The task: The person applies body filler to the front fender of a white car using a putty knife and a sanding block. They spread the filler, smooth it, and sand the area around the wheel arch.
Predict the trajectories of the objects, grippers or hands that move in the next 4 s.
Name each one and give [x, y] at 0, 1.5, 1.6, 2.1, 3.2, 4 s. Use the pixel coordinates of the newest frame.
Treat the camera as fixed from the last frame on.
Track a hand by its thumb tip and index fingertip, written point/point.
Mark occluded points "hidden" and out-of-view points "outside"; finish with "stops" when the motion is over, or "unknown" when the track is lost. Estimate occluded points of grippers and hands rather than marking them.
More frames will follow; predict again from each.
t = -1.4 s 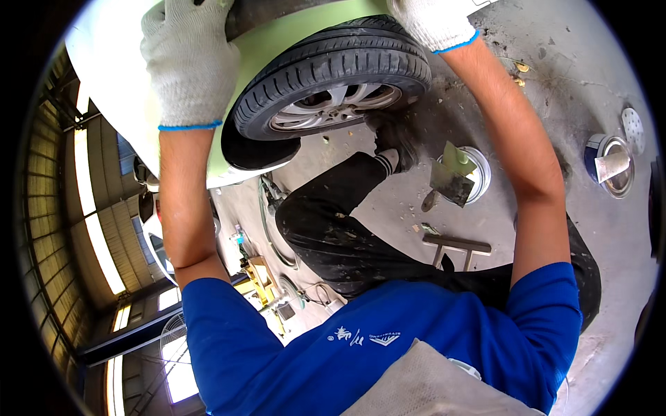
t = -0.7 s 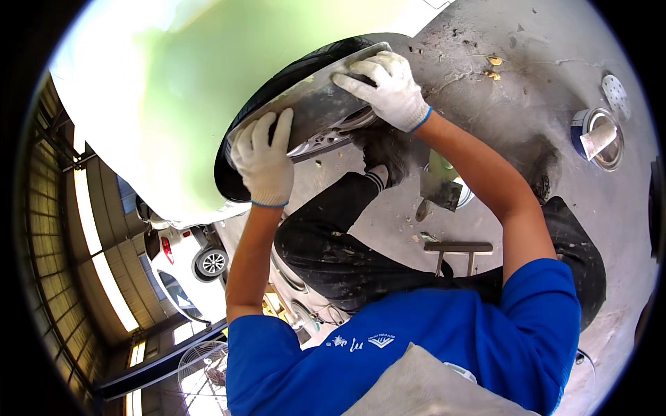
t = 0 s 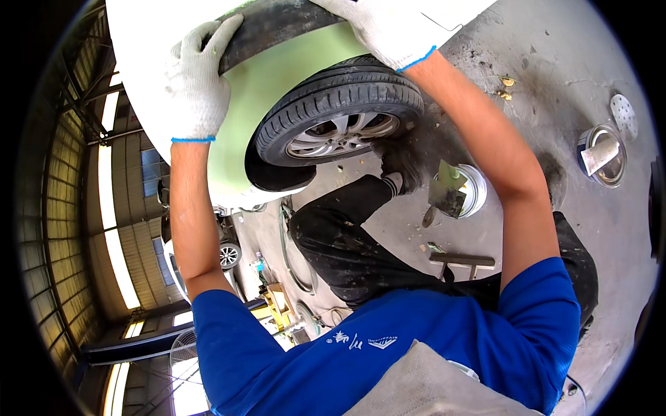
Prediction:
long flexible metal filler spreader: [281, 25] [307, 71] [317, 80] [324, 83] [320, 89] [396, 132]
left hand: [207, 65]/[241, 18] [250, 102]/[272, 62] [268, 115]/[290, 82] [273, 112]/[294, 83] [281, 121]/[298, 91] [364, 177]/[367, 155]
right hand: [347, 23]/[310, 13] [359, 55]/[324, 48] [366, 68]/[335, 61] [384, 71]/[352, 61] [364, 66]/[336, 64] [454, 114]/[424, 102]

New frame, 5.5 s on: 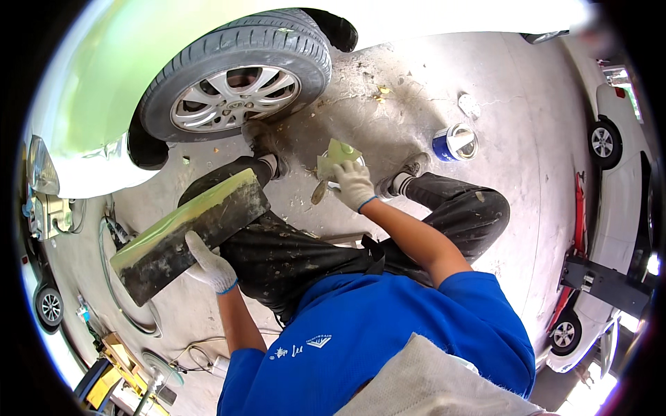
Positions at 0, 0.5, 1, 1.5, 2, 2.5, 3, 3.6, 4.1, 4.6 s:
long flexible metal filler spreader: [190, 234] [188, 236] [188, 239] [192, 240] [193, 243] [194, 245] [193, 246] [194, 246] [197, 249] [192, 237]
small rectangular filler scraper: [335, 170] [331, 165] [407, 52] outside outside outside outside [384, 73] [332, 139] [332, 145]
left hand: [189, 233]/[176, 227] [190, 235]/[177, 229] [192, 237]/[181, 231] [197, 239]/[183, 233] [197, 241]/[186, 237] [197, 242]/[184, 239] [198, 243]/[183, 241] [202, 242]/[186, 239] [204, 244]/[192, 238] [203, 233]/[191, 225]
right hand: [336, 188]/[335, 170] [334, 171]/[331, 167] [415, 67]/[414, 58] outside outside [433, 1]/outside outside [396, 86]/[390, 73] [347, 139]/[338, 126] [344, 148]/[338, 135]

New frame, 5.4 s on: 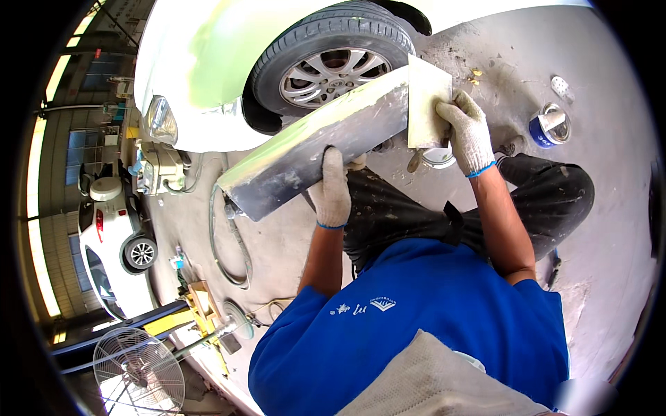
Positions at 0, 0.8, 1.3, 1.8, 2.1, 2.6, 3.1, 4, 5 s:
long flexible metal filler spreader: [317, 144] [355, 146] [346, 153] [369, 145] [380, 150] [364, 139] [397, 141] [371, 129] [380, 96]
small rectangular filler scraper: [429, 102] [444, 97] [418, 109] [403, 115] [398, 115] [466, 120] [418, 103] [465, 129] [504, 72]
left hand: [332, 150]/[342, 136] [345, 146]/[349, 130] [378, 143]/[379, 133] [412, 167]/[408, 147] [419, 178]/[414, 152] [391, 154]/[391, 149] [415, 168]/[405, 170] [394, 141]/[396, 141] [375, 120]/[371, 120]
right hand: [439, 104]/[434, 96] [455, 96]/[449, 88] [432, 108]/[425, 97] [417, 115]/[412, 103] [411, 113]/[407, 98] [474, 124]/[471, 114] [429, 89]/[418, 74] [473, 132]/[480, 116] [487, 34]/[484, 39]

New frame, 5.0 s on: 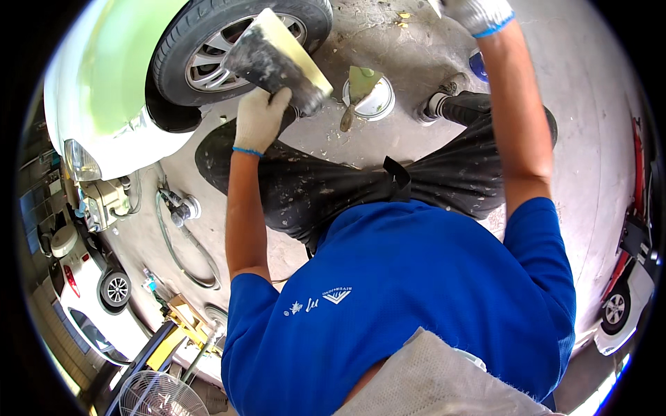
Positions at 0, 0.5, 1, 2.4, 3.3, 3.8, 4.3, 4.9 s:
long flexible metal filler spreader: [277, 64] [319, 43] stops
small rectangular filler scraper: [435, 6] [451, 8] [461, 11] outside [427, 4] outside outside outside
triangular putty knife with handle: [359, 88] [359, 88] [359, 88] [333, 32] [341, 7] [344, 14] [365, 25] [388, 46]
left hand: [288, 89]/[284, 90] [313, 59]/[314, 61] [344, 101]/[335, 112] [353, 80]/[346, 71] [360, 80]/[358, 65] [365, 87]/[357, 88] [367, 95]/[360, 85] [383, 116]/[371, 116]
right hand: outside [466, 5]/outside [472, 9]/[466, 3] outside outside [463, 1]/outside outside [462, 19]/outside

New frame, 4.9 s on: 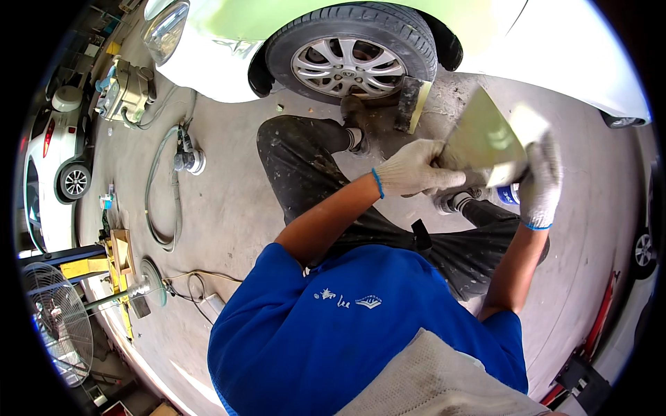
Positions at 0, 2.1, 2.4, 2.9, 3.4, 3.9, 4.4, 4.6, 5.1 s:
small rectangular filler scraper: [529, 129] [522, 153] [520, 156] [494, 176] [497, 148] [478, 125] [467, 116] [464, 98] [453, 120]
triangular putty knife with handle: [480, 140] [480, 157] [481, 163] [459, 134] [440, 155] [412, 109] [410, 113] [416, 120] [410, 133]
left hand: [459, 183]/[447, 180] [455, 185]/[446, 181] [453, 185]/[447, 177] [446, 176]/[437, 170] [426, 184]/[415, 180] [419, 153]/[409, 156] [424, 152]/[408, 155] [422, 151]/[415, 150] [413, 160]/[405, 162]
right hand: [533, 149]/[532, 130] [507, 155]/[489, 148] [508, 158]/[487, 145] [495, 147]/[475, 145] [512, 152]/[509, 139] [497, 126]/[500, 115] [484, 126]/[487, 114] [477, 115]/[481, 106] [464, 116]/[462, 103]

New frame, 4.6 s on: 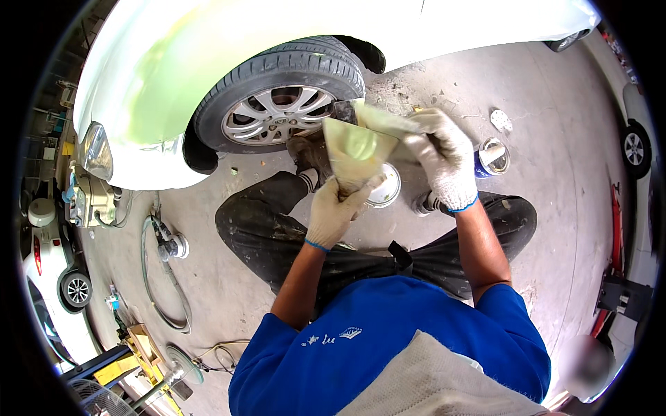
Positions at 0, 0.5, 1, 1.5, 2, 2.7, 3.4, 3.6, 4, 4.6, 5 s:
small rectangular filler scraper: [389, 125] [392, 139] [378, 142] [361, 116] [337, 80] [422, 143] [418, 188] [426, 176] [414, 185] [417, 242] [413, 178]
triangular putty knife with handle: [355, 154] [354, 164] [336, 150] [348, 157] [332, 153] [363, 165] [388, 189] [398, 198] [338, 160] [422, 153] [402, 92]
left hand: [370, 187]/[364, 186] [366, 197]/[359, 199] [350, 176]/[345, 182] [358, 184]/[351, 188] [351, 174]/[343, 181] [370, 202]/[361, 204] [382, 232]/[373, 228] [385, 236]/[378, 228] [349, 200]/[342, 206] [414, 194]/[408, 192] [407, 231]/[400, 229]
right hand: [410, 136]/[410, 126] [402, 130]/[396, 115] [381, 131]/[377, 125] [349, 8]/outside [355, 88]/[339, 75] [433, 145]/[428, 124] [429, 180]/[418, 156] [427, 168]/[407, 160] [416, 180]/[402, 183] [394, 234]/[387, 240] [392, 168]/[388, 179]

